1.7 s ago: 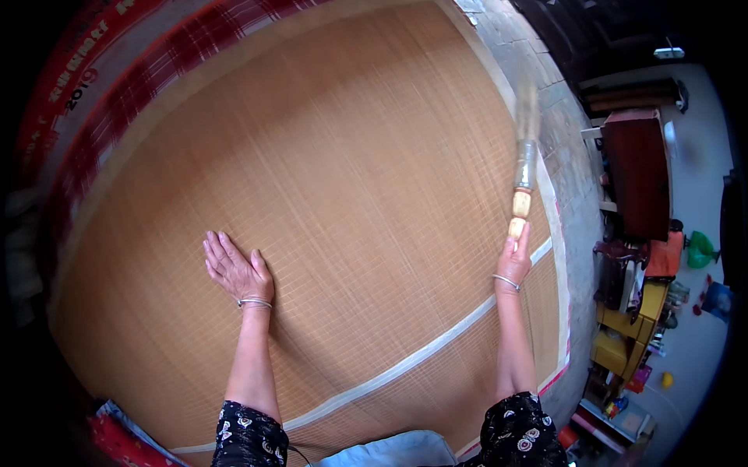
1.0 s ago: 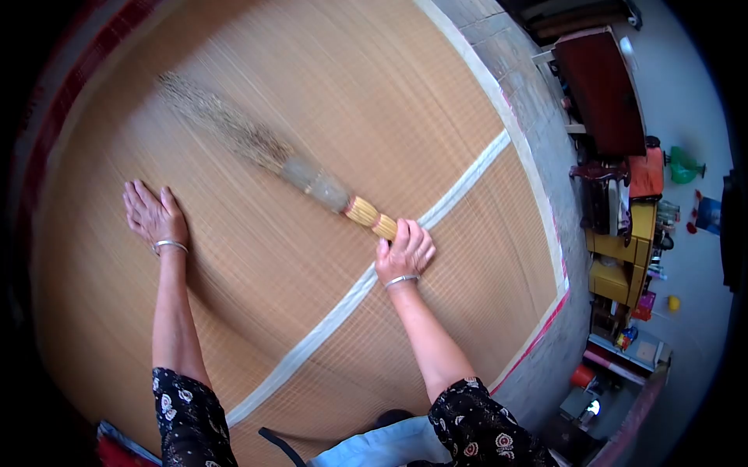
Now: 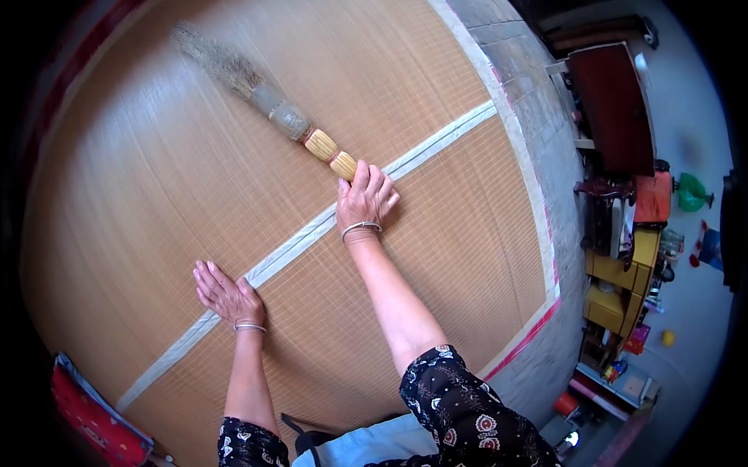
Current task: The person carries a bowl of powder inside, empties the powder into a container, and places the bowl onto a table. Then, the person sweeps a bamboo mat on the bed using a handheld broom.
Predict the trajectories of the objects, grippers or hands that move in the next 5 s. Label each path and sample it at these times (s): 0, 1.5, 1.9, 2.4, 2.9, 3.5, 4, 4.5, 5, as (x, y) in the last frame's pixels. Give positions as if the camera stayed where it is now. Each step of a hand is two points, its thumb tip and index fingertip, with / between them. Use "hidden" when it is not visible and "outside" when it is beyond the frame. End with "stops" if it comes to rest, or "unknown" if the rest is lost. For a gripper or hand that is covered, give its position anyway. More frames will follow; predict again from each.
handheld straw broom: (278, 109) (418, 239) (420, 247) (422, 264) (515, 296) (534, 353) (405, 431) (267, 447) (242, 459)
left hand: (239, 280)/(207, 263) (241, 278)/(215, 266) (320, 375)/(298, 368) (340, 389)/(321, 388) (339, 388)/(322, 389) (335, 386)/(317, 386) (420, 457)/(411, 447) (315, 455)/(292, 447) (286, 461)/(262, 452)
right hand: (344, 181)/(364, 161) (432, 311)/(448, 312) (433, 311)/(448, 314) (432, 314)/(447, 316) (494, 344)/(495, 342) (506, 385)/(504, 387) (410, 461)/(415, 453) (392, 443)/(395, 438) (386, 431)/(394, 424)

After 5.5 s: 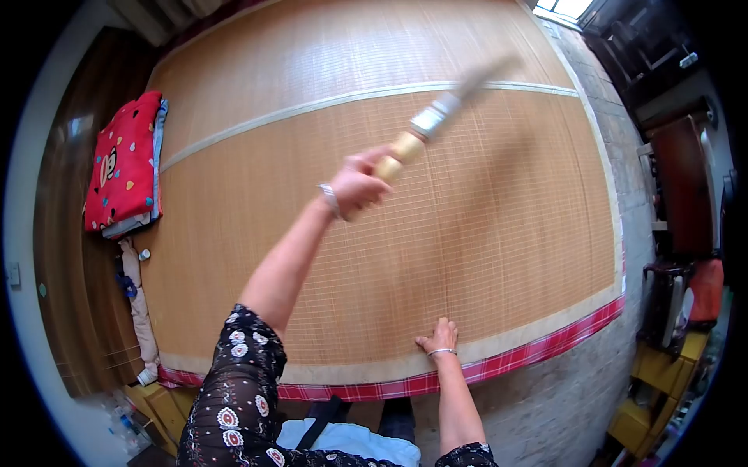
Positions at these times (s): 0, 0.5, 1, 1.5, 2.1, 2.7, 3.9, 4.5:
handheld straw broom: (435, 114) (440, 91) (301, 156) (318, 223) (239, 290) (316, 390) (463, 426) (498, 410)
left hand: (388, 189)/(395, 153) (418, 154)/(421, 132) (315, 257)/(300, 211) (298, 318)/(291, 278) (269, 368)/(250, 343) (317, 446)/(304, 420) (411, 460)/(423, 442) (436, 451)/(452, 428)
right hand: (419, 340)/(439, 325) (419, 339)/(439, 325) (419, 339)/(440, 324) (418, 360)/(428, 354) (391, 395)/(396, 391) (405, 417)/(409, 412) (502, 455)/(507, 451) (517, 450)/(521, 447)

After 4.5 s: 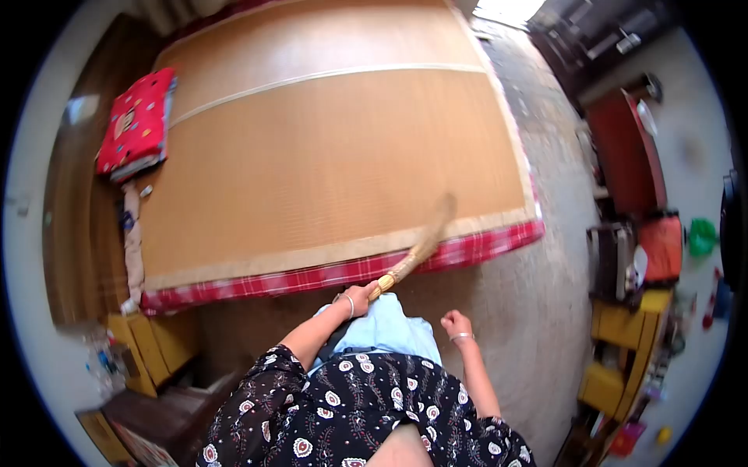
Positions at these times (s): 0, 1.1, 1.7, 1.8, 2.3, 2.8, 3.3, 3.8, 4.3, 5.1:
handheld straw broom: (409, 262) (497, 233) (532, 219) (554, 237) (564, 229) (554, 179) (558, 151) (573, 151) (569, 142) (546, 105)
left hand: (364, 302)/(374, 279) (470, 271)/(477, 247) (503, 243)/(511, 225) (521, 254)/(531, 236) (541, 247)/(546, 231) (545, 220)/(541, 200) (556, 195)/(550, 177) (573, 190)/(567, 172) (575, 187)/(566, 167) (561, 139)/(547, 123)
right hand: (443, 320)/(448, 319) (513, 352)/(515, 353) (531, 331)/(531, 333) (533, 326)/(533, 328) (543, 327)/(543, 329) (568, 324)/(568, 326) (590, 292)/(588, 294) (599, 278)/(598, 279) (606, 256)/(605, 257) (603, 193)/(602, 195)

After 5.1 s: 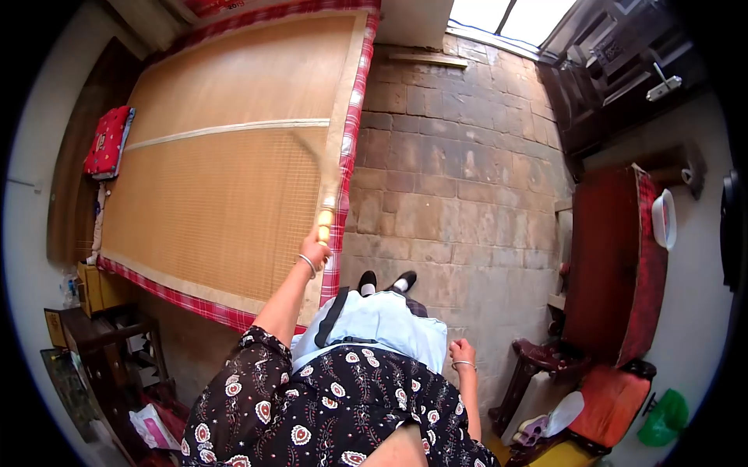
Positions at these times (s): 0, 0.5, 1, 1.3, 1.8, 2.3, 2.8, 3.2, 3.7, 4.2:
handheld straw broom: (330, 193) (321, 140) (320, 81) (382, 61) (373, 65) (197, 117) (305, 77) (196, 98) (242, 58) (331, 51)
left hand: (329, 252)/(321, 222) (335, 191)/(327, 171) (338, 118)/(329, 104) (362, 106)/(356, 82) (349, 102)/(351, 85) (220, 128)/(212, 124) (281, 113)/(287, 96) (213, 118)/(204, 112) (251, 78)/(248, 72) (302, 82)/(306, 66)
right hand: (452, 342)/(453, 343) (476, 289)/(477, 291) (438, 243)/(438, 249) (440, 215)/(440, 218) (414, 208)/(416, 211) (383, 220)/(385, 223) (347, 171)/(351, 172) (303, 152)/(307, 142) (303, 152)/(312, 139) (304, 152)/(313, 140)

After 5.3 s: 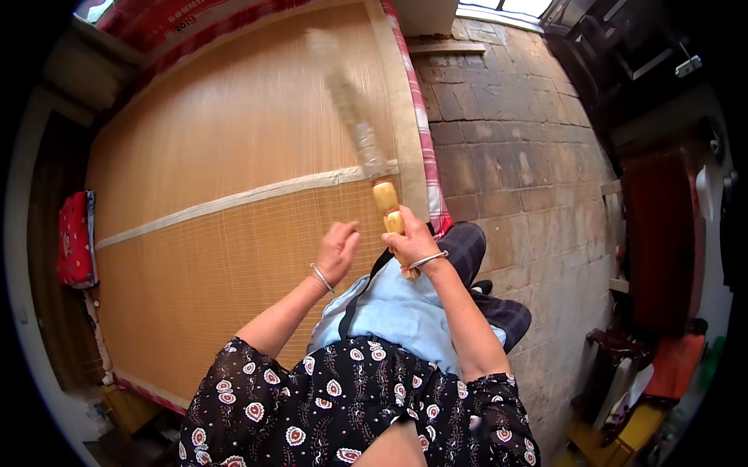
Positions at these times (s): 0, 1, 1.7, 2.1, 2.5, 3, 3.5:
handheld straw broom: (366, 142) (485, 213) (524, 176) (509, 159) (481, 162) (469, 153) (454, 156)
left hand: (356, 239)/(356, 221) (409, 199)/(403, 170) (413, 197)/(405, 168) (416, 197)/(408, 168) (420, 196)/(409, 168) (418, 194)/(407, 167) (413, 198)/(403, 169)
right hand: (383, 234)/(389, 218) (465, 288)/(474, 273) (504, 247)/(511, 236) (508, 221)/(521, 208) (492, 211)/(500, 200) (482, 202)/(488, 190) (461, 244)/(467, 217)

